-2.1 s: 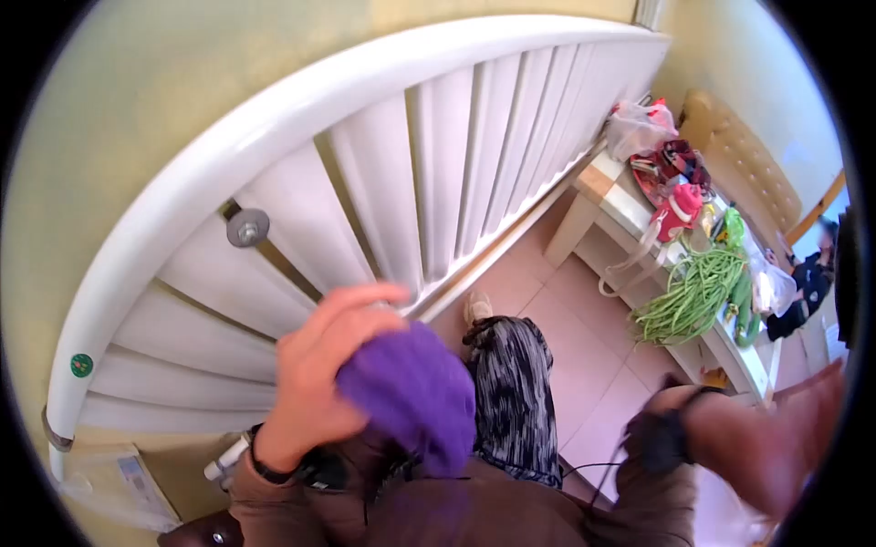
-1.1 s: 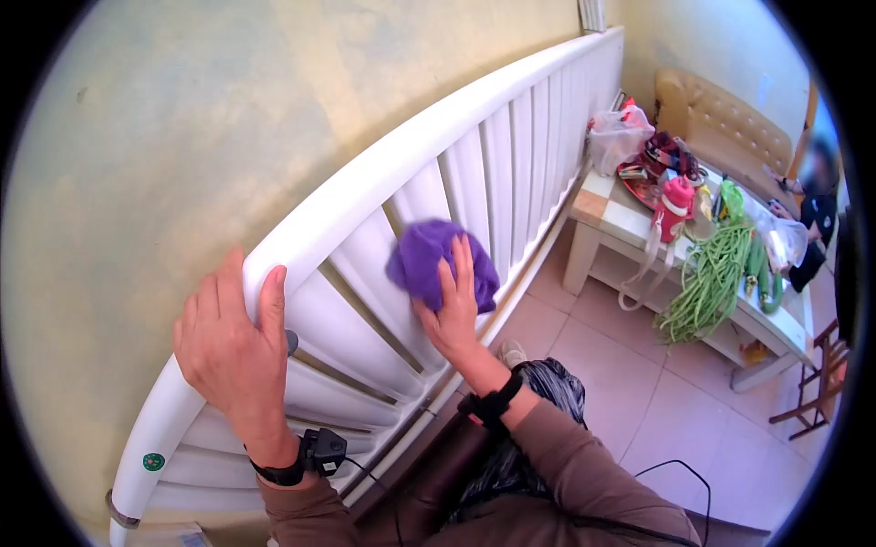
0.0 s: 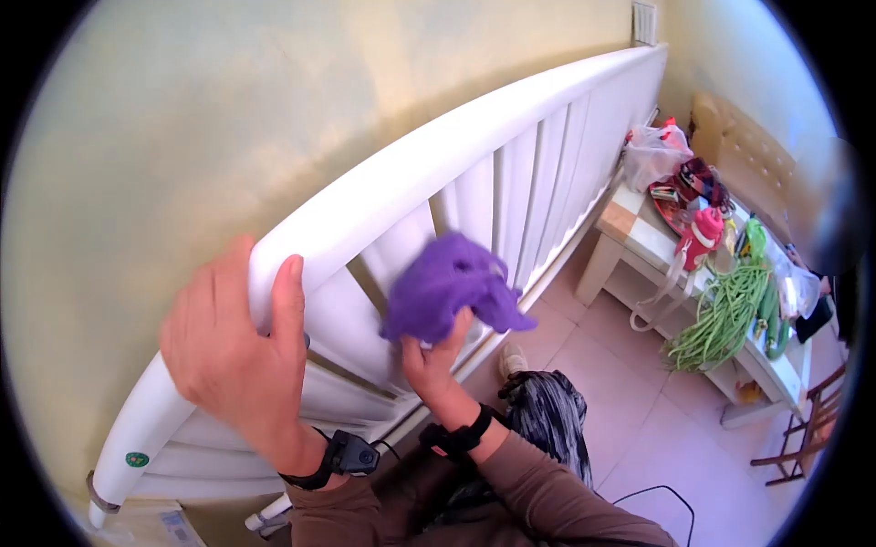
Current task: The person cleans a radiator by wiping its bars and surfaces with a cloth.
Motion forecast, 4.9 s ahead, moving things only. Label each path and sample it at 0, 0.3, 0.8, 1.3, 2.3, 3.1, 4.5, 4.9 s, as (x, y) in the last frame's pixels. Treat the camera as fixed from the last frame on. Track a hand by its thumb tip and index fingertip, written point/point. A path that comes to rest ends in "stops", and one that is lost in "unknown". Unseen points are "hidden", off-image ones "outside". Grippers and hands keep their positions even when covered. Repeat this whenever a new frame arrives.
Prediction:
purple cloth: (452, 287) (466, 347) (432, 342) (416, 373) (463, 402) (180, 492) (231, 453) (328, 466)
left hand: (289, 263)/(247, 246) (288, 258)/(247, 245) (254, 287)/(237, 264) (248, 286)/(240, 254) (435, 439)/(423, 424) (217, 474)/(179, 485) (283, 458)/(244, 449) (347, 441)/(336, 440)
right hand: (406, 326)/(448, 295) (440, 367)/(467, 348) (409, 354)/(434, 325) (386, 393)/(387, 372) (455, 428)/(455, 404) (465, 419)/(456, 410) (451, 433)/(444, 427) (449, 434)/(442, 428)

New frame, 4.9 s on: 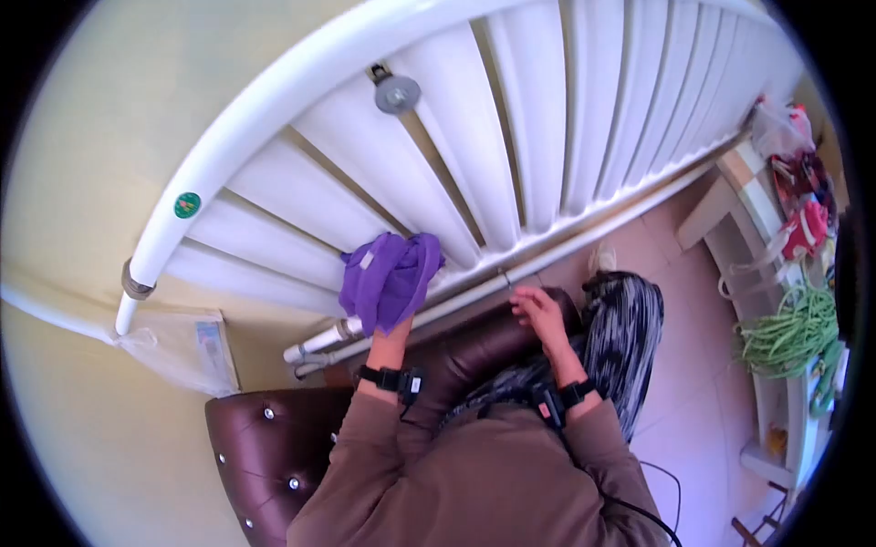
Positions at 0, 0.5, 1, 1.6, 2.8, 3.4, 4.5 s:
purple cloth: (389, 278) (402, 271) (399, 234) (452, 297) (284, 302) (388, 327) (492, 238)
left hand: (419, 256)/(408, 252) (440, 266)/(431, 255) (453, 237)/(443, 225) (483, 292)/(480, 279) (312, 274)/(288, 260) (405, 321)/(393, 312) (492, 263)/(509, 250)

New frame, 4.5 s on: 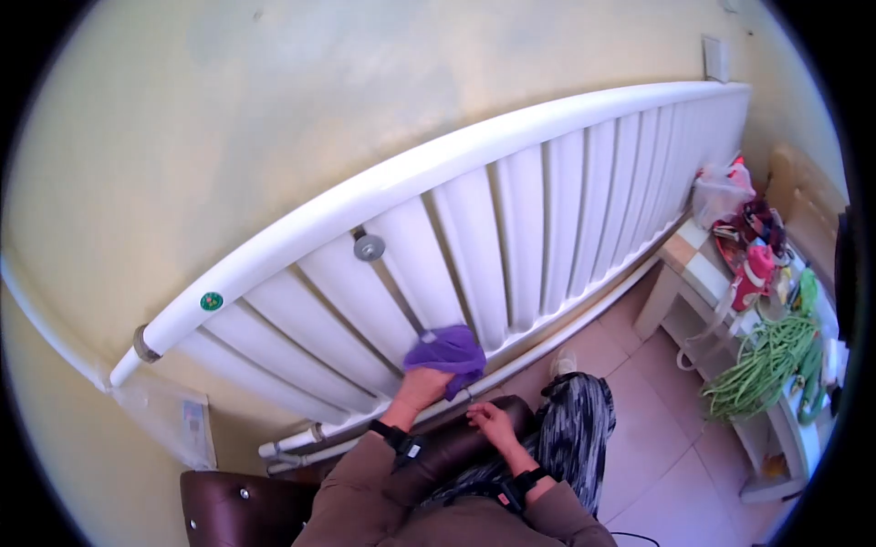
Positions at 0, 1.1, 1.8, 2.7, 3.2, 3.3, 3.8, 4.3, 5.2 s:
purple cloth: (448, 354) (536, 129) (322, 239) (615, 87) (463, 168) (398, 200) (216, 292) (164, 332) (495, 370)
left hand: (448, 375)/(462, 363) (558, 117)/(540, 105) (314, 204)/(303, 184) (641, 106)/(629, 93) (489, 138)/(477, 125) (410, 172)/(401, 150) (197, 263)/(214, 251) (122, 324)/(128, 304) (466, 353)/(461, 344)
right hand: (473, 413)/(469, 408) (477, 412)/(472, 409) (464, 411)/(461, 407) (468, 417)/(466, 409) (470, 414)/(467, 408) (469, 417)/(466, 411) (477, 414)/(476, 407) (473, 417)/(471, 410) (521, 384)/(522, 381)

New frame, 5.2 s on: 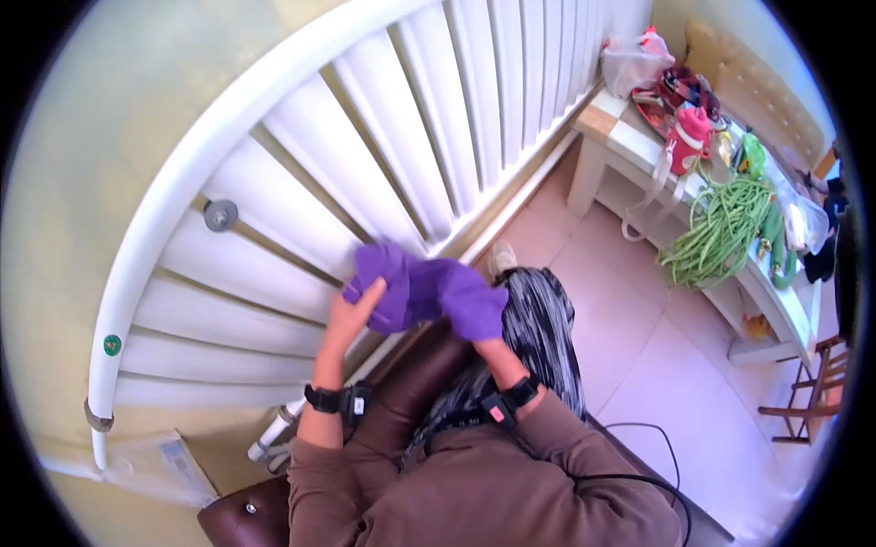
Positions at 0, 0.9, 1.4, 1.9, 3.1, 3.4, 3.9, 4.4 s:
purple cloth: (422, 291) (505, 164) (519, 193) (535, 98) (469, 227) (470, 136) (473, 172) (468, 165)
left hand: (381, 285)/(376, 275) (402, 239)/(405, 229) (435, 209)/(423, 188) (318, 12)/outside (353, 31)/(313, 34) (347, 32)/(307, 42) stops
right hand: (456, 297)/(456, 294) (578, 146)/(545, 120) (557, 174)/(544, 157) (525, 56)/(515, 37) (468, 221)/(481, 223) (479, 138)/(483, 138) (462, 151)/(468, 155) (475, 149)/(487, 135)

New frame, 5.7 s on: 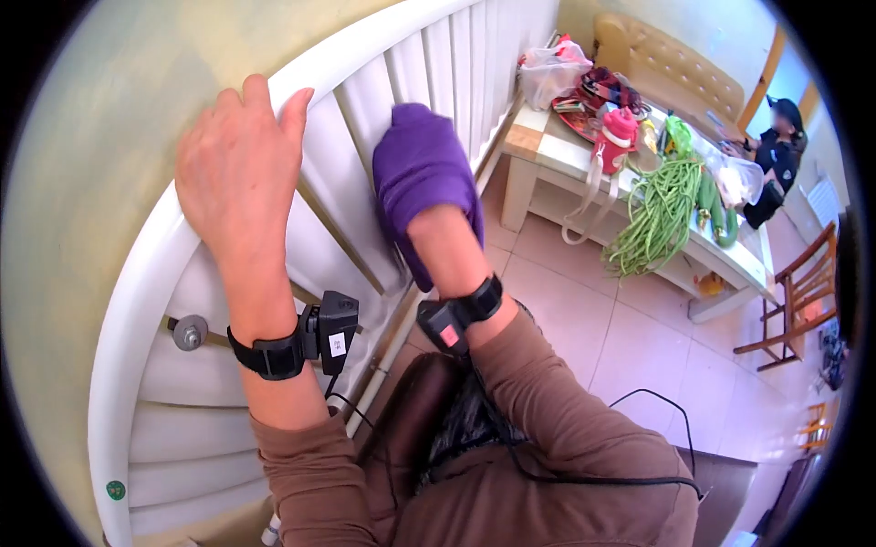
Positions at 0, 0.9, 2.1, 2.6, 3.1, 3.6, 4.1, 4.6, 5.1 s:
purple cloth: (424, 171) (438, 185) (448, 246) (435, 165) (440, 214) (420, 316) (424, 315) (414, 270) (482, 174)
left hand: (300, 96)/(255, 114) (297, 94)/(252, 99) (303, 89)/(264, 86) (301, 97)/(253, 112) (297, 88)/(259, 85) (343, 196)/(327, 161) (354, 287)/(363, 286) (353, 186)/(352, 177) (385, 86)/(362, 68)
right hand: (393, 150)/(392, 146) (431, 167)/(445, 161) (436, 222)/(442, 230) (433, 153)/(434, 146) (424, 237)/(430, 233) (420, 269)/(409, 269) (439, 270)/(413, 276) (512, 233)/(484, 237) (568, 116)/(567, 108)

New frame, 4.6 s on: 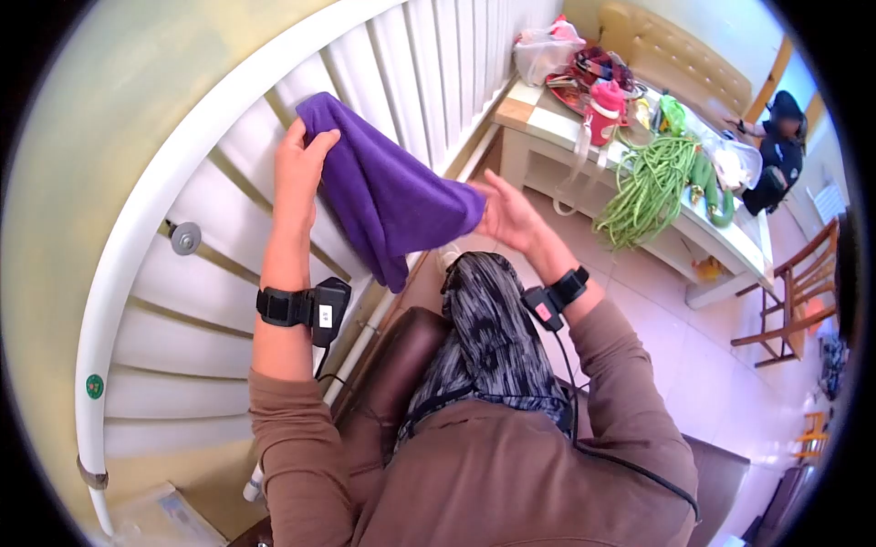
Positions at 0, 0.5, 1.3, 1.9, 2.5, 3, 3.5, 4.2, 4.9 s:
purple cloth: (383, 196) (441, 111) (461, 110) (448, 125) (404, 188) (398, 172) (361, 139) (371, 252) (371, 244)
left hand: (332, 122)/(334, 118) (350, 37)/(335, 27) outside (266, 49)/(239, 40) (259, 66)/(244, 55) (263, 73)/(242, 61) (260, 68)/(245, 54) (256, 73)/(242, 60) (131, 221)/(117, 202)
right hand: (484, 178)/(459, 183) (532, 71)/(533, 66) (540, 113)/(497, 105) (434, 126)/(425, 107) (375, 194)/(379, 183) (388, 184)/(395, 177) (309, 179)/(310, 154) (365, 247)/(368, 231) (340, 251)/(338, 239)

